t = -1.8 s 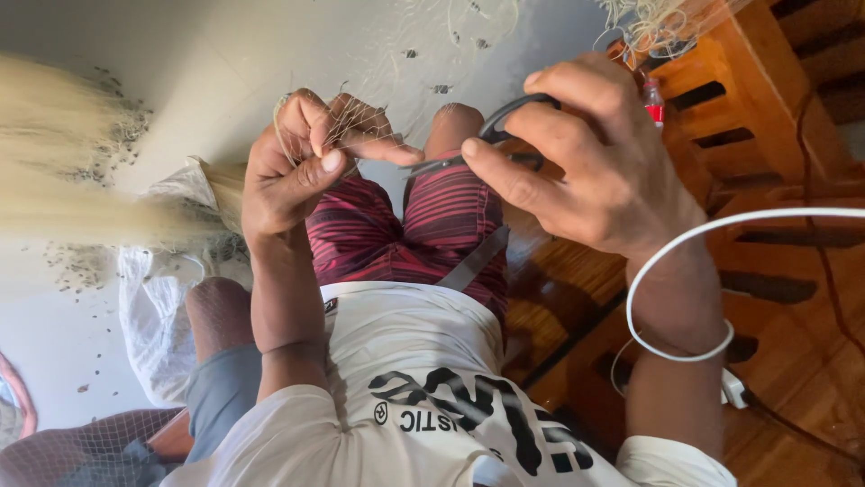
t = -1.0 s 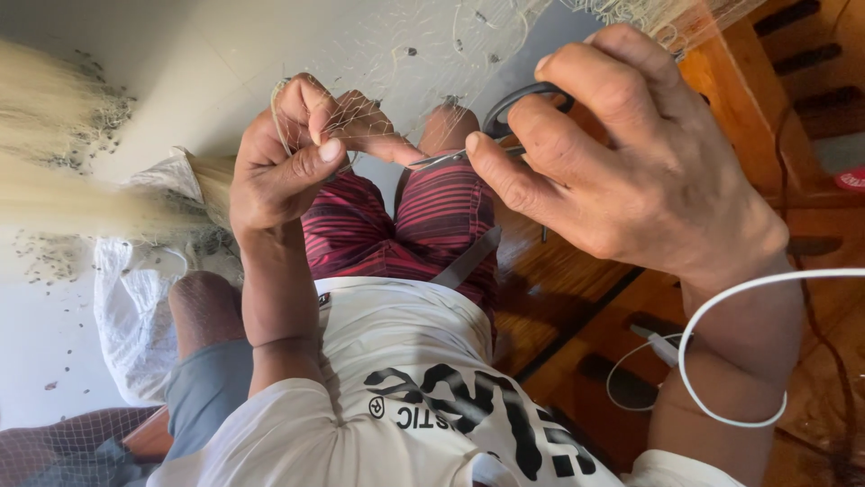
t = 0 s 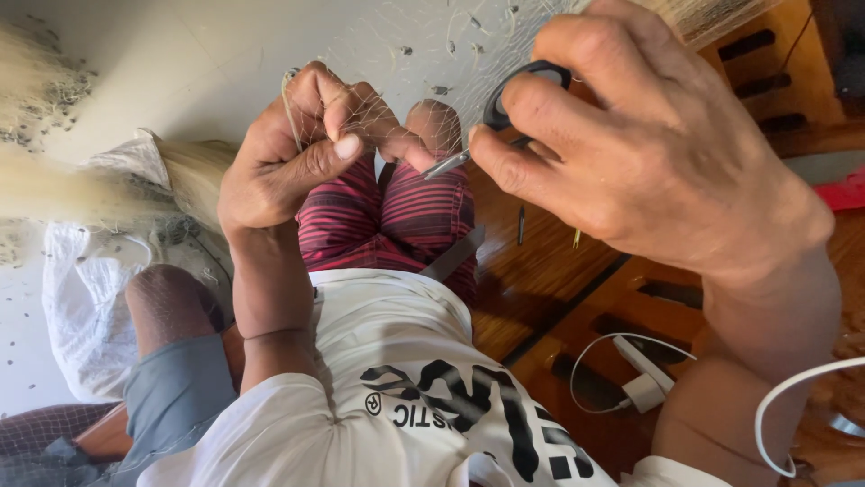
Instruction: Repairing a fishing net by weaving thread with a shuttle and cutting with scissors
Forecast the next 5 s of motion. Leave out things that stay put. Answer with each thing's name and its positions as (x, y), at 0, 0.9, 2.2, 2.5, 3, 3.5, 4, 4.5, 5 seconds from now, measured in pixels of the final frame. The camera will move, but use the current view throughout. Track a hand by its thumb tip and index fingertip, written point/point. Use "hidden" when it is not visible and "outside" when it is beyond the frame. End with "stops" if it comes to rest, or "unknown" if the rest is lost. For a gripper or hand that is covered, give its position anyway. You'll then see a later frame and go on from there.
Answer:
black-handled scissors: (487, 135) (529, 127) (497, 134) (494, 133) (496, 134) (495, 137) (491, 138) (510, 151) (518, 234)
pale nylon fishing net with weights: (362, 114) (344, 93) (361, 124) (364, 124) (376, 124) (376, 125) (374, 124) (328, 62) outside
left hand: (356, 139)/(334, 138) (339, 127)/(322, 123) (348, 162)/(326, 152) (352, 162)/(331, 157) (364, 162)/(344, 154) (363, 159)/(344, 157) (363, 159)/(341, 154) (356, 92)/(305, 93) (326, 24)/(283, 23)
right hand: (509, 94)/(494, 116) (549, 114)/(550, 106) (513, 130)/(489, 130) (510, 135)/(484, 133) (515, 138)/(488, 133) (510, 136)/(488, 134) (511, 137)/(491, 137) (500, 163)/(527, 142) (509, 234)/(522, 224)

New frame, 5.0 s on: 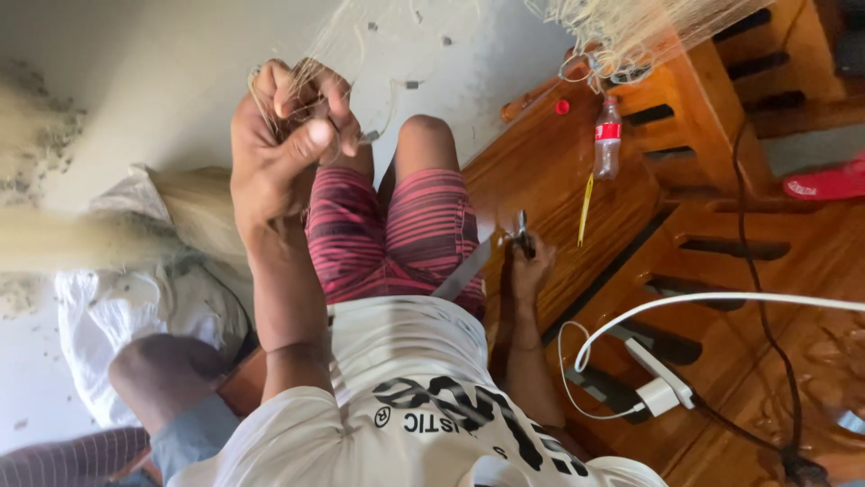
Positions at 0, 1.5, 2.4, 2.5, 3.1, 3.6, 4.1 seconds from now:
black-handled scissors: (523, 237) (524, 271) (526, 270) (526, 271) (517, 281) stops
pale nylon fishing net with weights: (308, 89) (314, 85) (343, 90) (345, 93) (338, 107) stops
left hand: (327, 118)/(282, 115) (353, 102)/(283, 118) (380, 121)/(320, 110) (379, 128)/(319, 114) (370, 120)/(310, 124) (385, 131)/(316, 128) (390, 129)/(323, 122)
right hand: (514, 241)/(527, 229) (515, 281)/(520, 276) (532, 265)/(530, 257) (532, 264)/(529, 258) (524, 216)/(529, 218) (524, 225)/(521, 230) (564, 140)/(547, 122)

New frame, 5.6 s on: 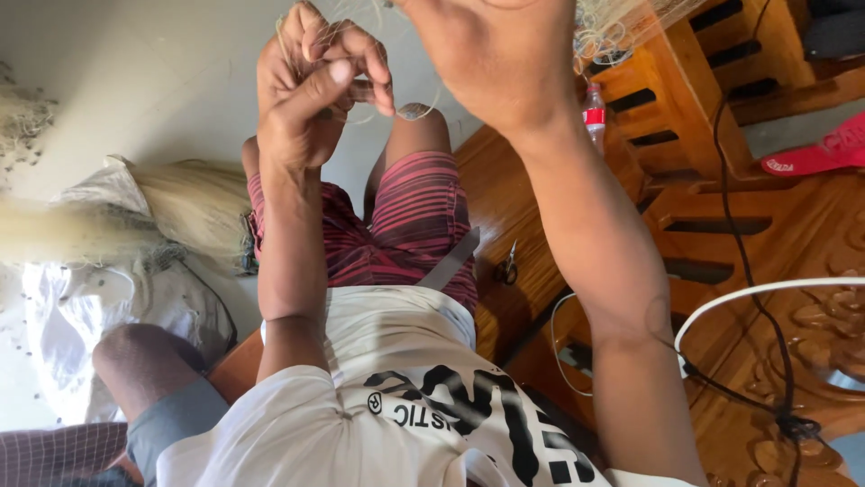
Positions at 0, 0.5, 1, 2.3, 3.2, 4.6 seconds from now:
pale nylon fishing net with weights: (333, 35) (328, 45) (318, 51) (319, 65) (326, 68) (319, 66)
dark netting shuttle: hidden hidden (498, 33) (420, 98) (487, 101) (489, 109)
left hand: (352, 66)/(315, 58) (388, 96)/(313, 63) (362, 74)/(305, 60) (370, 91)/(305, 73) (385, 88)/(308, 77) (375, 90)/(297, 75)

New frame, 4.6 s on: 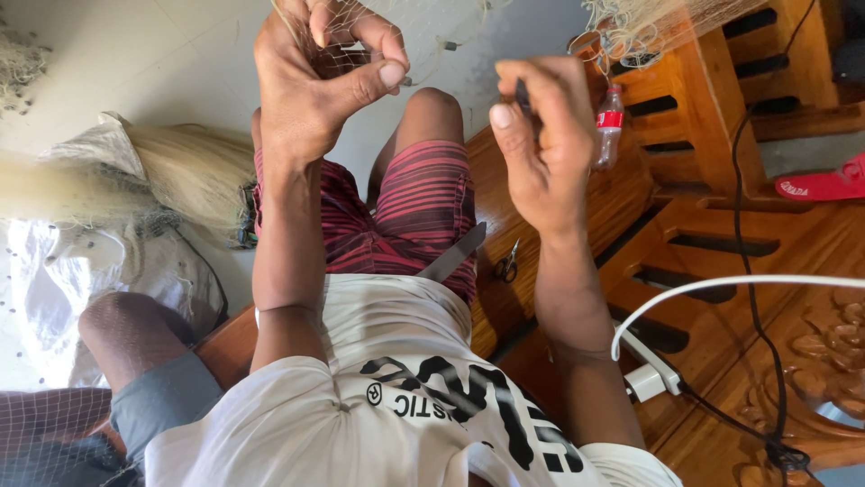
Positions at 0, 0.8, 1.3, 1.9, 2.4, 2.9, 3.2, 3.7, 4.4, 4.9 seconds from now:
pale nylon fishing net with weights: (343, 35) (348, 55) (349, 58) (341, 62) (341, 55) (339, 53) (339, 53) (348, 52) (352, 50) (340, 48)
dark netting shuttle: (524, 100) (435, 96) (331, 232) (416, 129) (464, 178) (464, 153) (459, 195) (485, 199) (494, 194) (473, 149)
left hand: (402, 68)/(319, 43) (410, 92)/(330, 66) (409, 90)/(327, 65) (399, 95)/(318, 59) (396, 90)/(317, 53) (397, 89)/(313, 60) (396, 82)/(313, 58) (400, 82)/(315, 63) (407, 111)/(330, 76) (388, 71)/(320, 63)
right hand: (503, 108)/(500, 67) (438, 108)/(448, 78) (329, 287)/(295, 290) (412, 134)/(468, 83) (472, 203)/(471, 186) (443, 155)/(440, 135) (433, 191)/(425, 181) (458, 197)/(446, 192) (464, 193)/(447, 190) (482, 147)/(476, 74)

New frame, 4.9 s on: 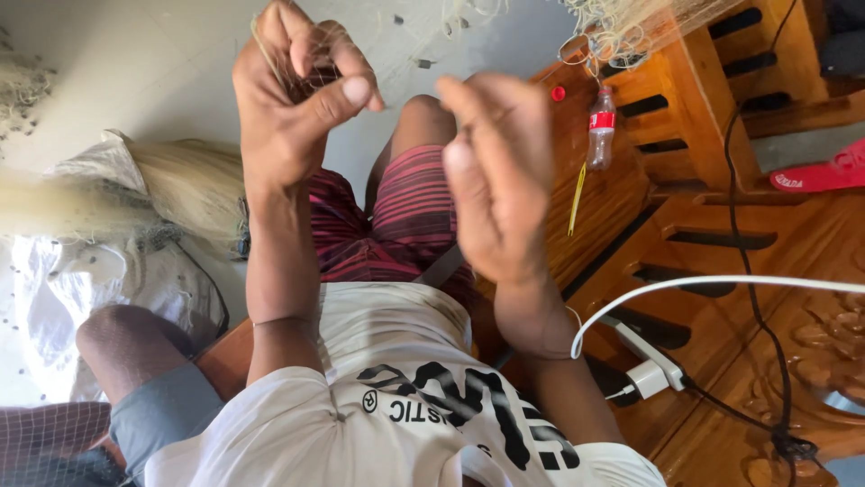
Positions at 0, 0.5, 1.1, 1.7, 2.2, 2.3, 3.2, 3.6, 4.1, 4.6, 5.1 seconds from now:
pale nylon fishing net with weights: (324, 60) (332, 59) (343, 76) (332, 71) (340, 71) (340, 72) (354, 84) (361, 86) (346, 77) (338, 84) (336, 90)
dark netting shuttle: (456, 152) (433, 108) (365, 126) (386, 127) (402, 127) (402, 128) (410, 116) (401, 113) (541, 139) (490, 152) (486, 167)
left hand: (371, 80)/(306, 74) (359, 85)/(303, 73) (385, 95)/(324, 84) (373, 91)/(299, 75) (376, 105)/(305, 83) (378, 106)/(307, 85) (405, 105)/(335, 96) (393, 100)/(336, 98) (377, 107)/(321, 94) (366, 112)/(306, 94) (359, 122)/(305, 104)
right hand: (460, 148)/(453, 79) (422, 107)/(411, 91) (372, 130)/(368, 94) (454, 153)/(443, 135) (412, 139)/(404, 115) (411, 139)/(401, 116) (427, 120)/(438, 87) (390, 118)/(399, 80) (516, 138)/(513, 106) (460, 145)/(454, 141) (472, 189)/(462, 179)

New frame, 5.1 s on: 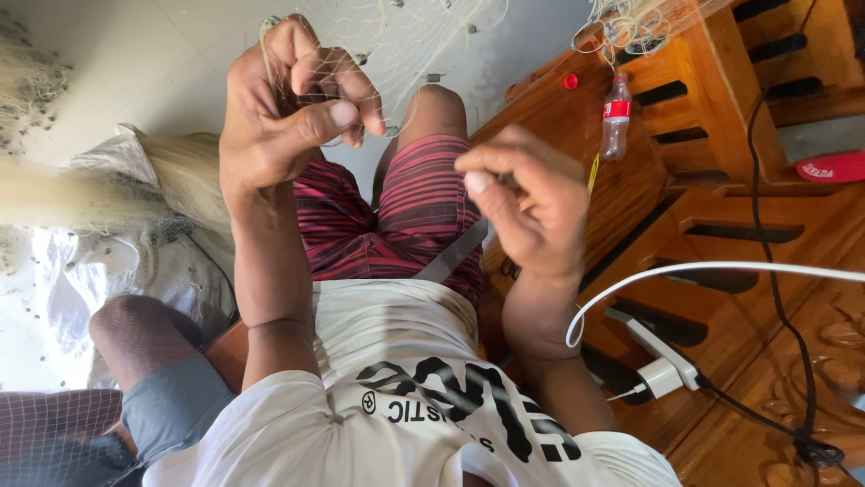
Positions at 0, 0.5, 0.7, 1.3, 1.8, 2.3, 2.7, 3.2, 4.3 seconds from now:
pale nylon fishing net with weights: (330, 76) (344, 95) (335, 87) (359, 89) (359, 85) (372, 88) (381, 96) (349, 101) (371, 106)
dark netting shuttle: (485, 154) (480, 169) (479, 175) (439, 146) (436, 141) (427, 136) hidden hidden (569, 174)
left hand: (354, 108)/(298, 91) (361, 119)/(317, 120) (333, 102)/(300, 102) (371, 126)/(329, 127) (383, 130)/(338, 130) (383, 130)/(343, 126) (396, 125)/(355, 118) (370, 138)/(317, 118) (402, 150)/(332, 125)
right hand: (471, 178)/(461, 167) (409, 212)/(397, 205) (468, 195)/(458, 137) (441, 154)/(443, 148) (449, 150)/(444, 143) (425, 149)/(444, 120) (423, 170)/(436, 153) (519, 138)/(495, 128) (582, 200)/(574, 179)

